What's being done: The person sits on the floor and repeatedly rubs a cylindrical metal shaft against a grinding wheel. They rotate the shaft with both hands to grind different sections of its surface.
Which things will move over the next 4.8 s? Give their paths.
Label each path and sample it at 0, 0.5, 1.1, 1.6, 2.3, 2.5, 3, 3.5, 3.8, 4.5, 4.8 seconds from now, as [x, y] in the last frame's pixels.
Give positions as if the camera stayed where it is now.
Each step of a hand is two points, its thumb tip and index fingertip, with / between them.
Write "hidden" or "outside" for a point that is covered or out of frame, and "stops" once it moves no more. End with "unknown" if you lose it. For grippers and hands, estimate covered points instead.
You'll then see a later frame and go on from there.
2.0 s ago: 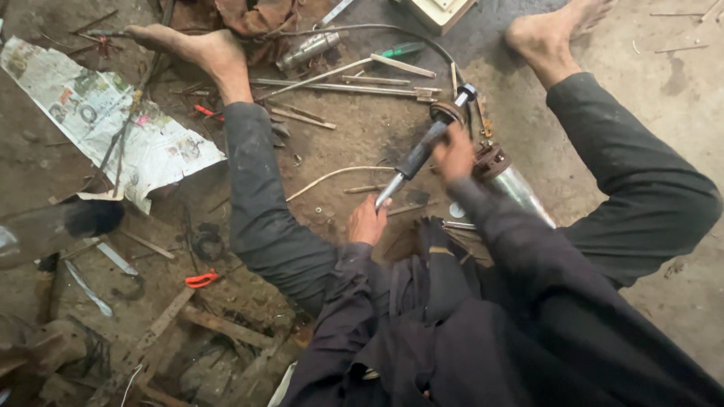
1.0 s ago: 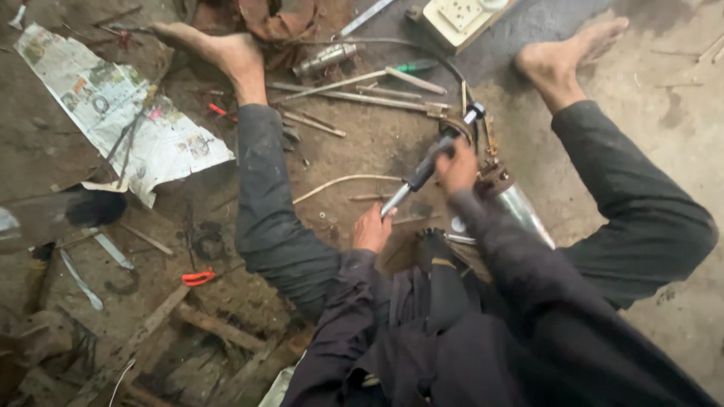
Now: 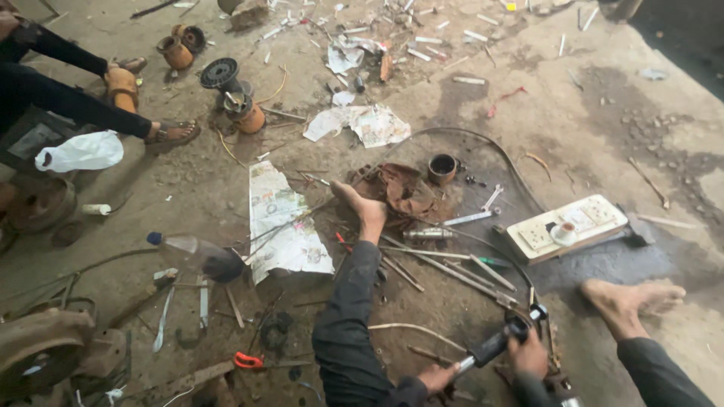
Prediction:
metal rotor shaft with dark core and round flange: [491, 347] [490, 345] [490, 351] [494, 345] [475, 321] [469, 319] [472, 329] [482, 341] [480, 329] [475, 316] [471, 319]
small dark piece of sandpaper: [516, 330] [515, 332] [513, 334] [497, 331] [473, 327] [503, 316] [510, 358] [489, 353] [470, 350] [466, 335] [481, 332]
left hand: [385, 172]/[322, 167] [453, 322]/[439, 333] [465, 359]/[454, 385] [461, 361]/[443, 371] [449, 351]/[435, 363] [447, 350]/[434, 361] [438, 353]/[429, 367] [446, 365]/[426, 372] [450, 359]/[436, 370] [445, 353]/[432, 370] [442, 352]/[429, 367]
right hand: [494, 329]/[509, 313] [483, 332]/[502, 320] [497, 338]/[508, 333] [488, 340]/[497, 330] [463, 318]/[474, 315] [481, 303]/[492, 306] [497, 343]/[502, 344] [479, 343]/[489, 349] [469, 330]/[485, 342] [460, 319]/[465, 324] [468, 322]/[479, 328]

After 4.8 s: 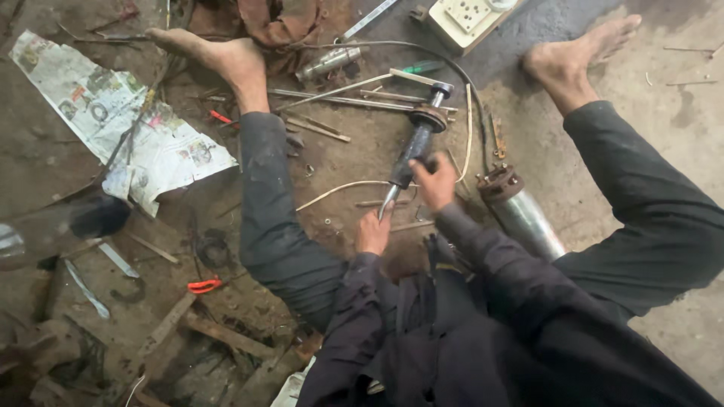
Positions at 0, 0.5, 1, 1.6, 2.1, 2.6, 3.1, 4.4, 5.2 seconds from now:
small dark piece of sandpaper: [427, 165] [425, 160] [434, 171] [432, 135] [430, 144] [428, 153] [426, 161] [437, 180] [437, 136]
left hand: [391, 202]/[384, 215] [393, 204]/[387, 218] [395, 206]/[389, 219] [395, 205]/[390, 217] [393, 205]/[388, 220] [394, 203]/[384, 221] [366, 172]/[354, 175] [361, 188]/[355, 171] [391, 199]/[386, 214]
right hand: [411, 160]/[423, 161] [429, 150]/[426, 143] [445, 166]/[434, 167] [434, 150]/[423, 126] [425, 170]/[412, 137] [419, 162]/[410, 139] [418, 171]/[419, 160] [425, 182]/[426, 169] [431, 134]/[434, 125]

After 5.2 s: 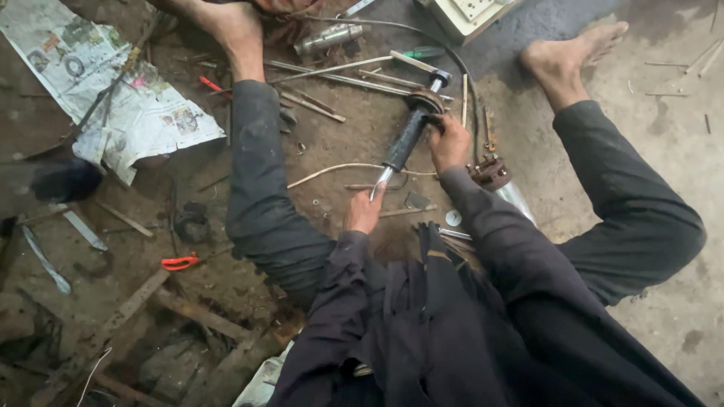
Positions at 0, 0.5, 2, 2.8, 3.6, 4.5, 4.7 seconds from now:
small dark piece of sandpaper: [433, 121] hidden hidden hidden hidden [418, 96] [418, 98]
right hand: [428, 119]/[431, 109] [413, 146]/[410, 137] [416, 150]/[414, 142] [416, 153]/[410, 144] [417, 138]/[409, 129] [416, 136]/[412, 133] [411, 147]/[402, 139]

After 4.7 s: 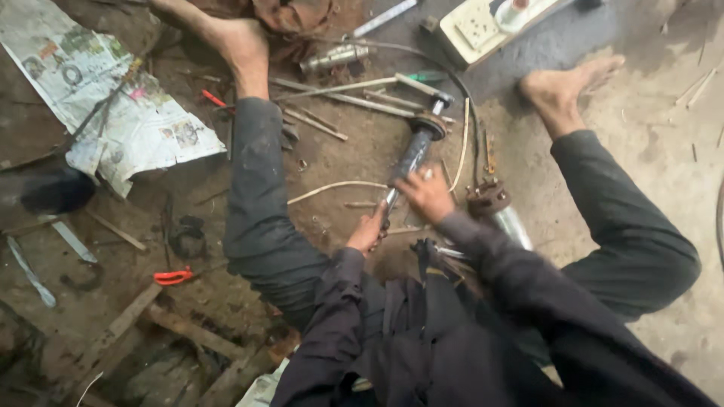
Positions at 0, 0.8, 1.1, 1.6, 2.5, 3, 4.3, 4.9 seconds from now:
small dark piece of sandpaper: [422, 129] [425, 136] hidden hidden hidden [427, 183] hidden hidden
right hand: [413, 176]/[406, 168] [424, 163]/[420, 153] [410, 169]/[403, 163] [409, 179]/[401, 168] [410, 186]/[401, 171] [415, 191]/[411, 183] [375, 197]/[381, 190] [378, 200]/[385, 194]

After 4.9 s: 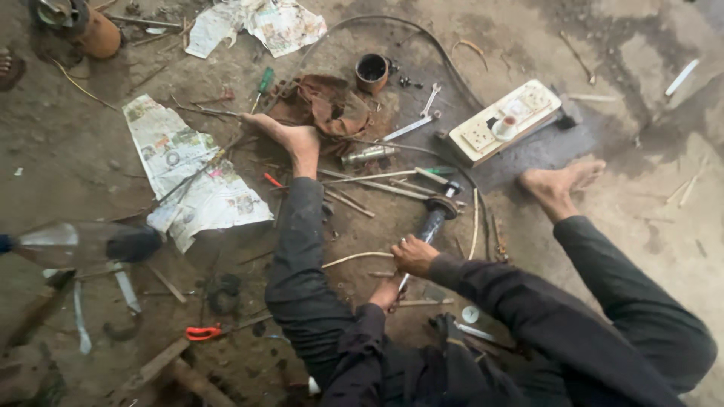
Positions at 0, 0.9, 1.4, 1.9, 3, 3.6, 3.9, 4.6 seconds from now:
small dark piece of sandpaper: hidden [457, 242] [449, 233] [442, 225] [443, 228] hidden hidden [442, 207]
left hand: [405, 262]/[407, 285] [410, 276]/[397, 291] [406, 270]/[395, 287] stops
right hand: [401, 266]/[407, 260] [452, 241]/[452, 233] [442, 246]/[434, 237] [433, 224]/[434, 215] [439, 235]/[437, 225] [437, 235]/[433, 227] [434, 241]/[433, 239] [436, 230]/[431, 221]

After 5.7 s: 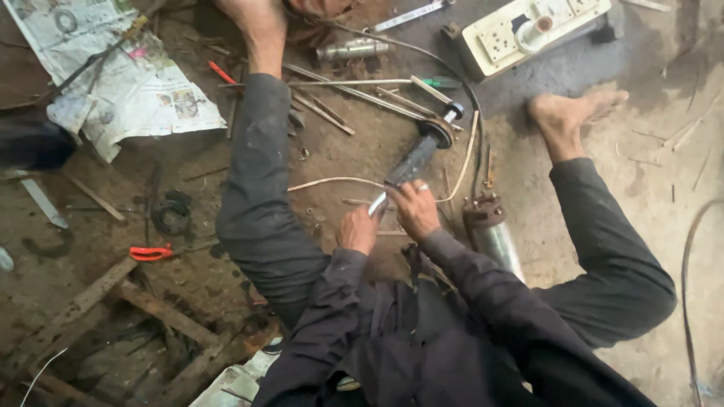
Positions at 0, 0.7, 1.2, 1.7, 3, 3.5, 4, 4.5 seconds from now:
small dark piece of sandpaper: [398, 184] [397, 184] [396, 184] [446, 158] [435, 153] [433, 148] [431, 143] hidden
right hand: [412, 181]/[404, 173] [419, 168]/[412, 162] [405, 188]/[395, 179] [437, 173]/[429, 157] [432, 163]/[431, 152] [413, 191]/[397, 170] [424, 169]/[418, 153] [416, 177]/[414, 179]

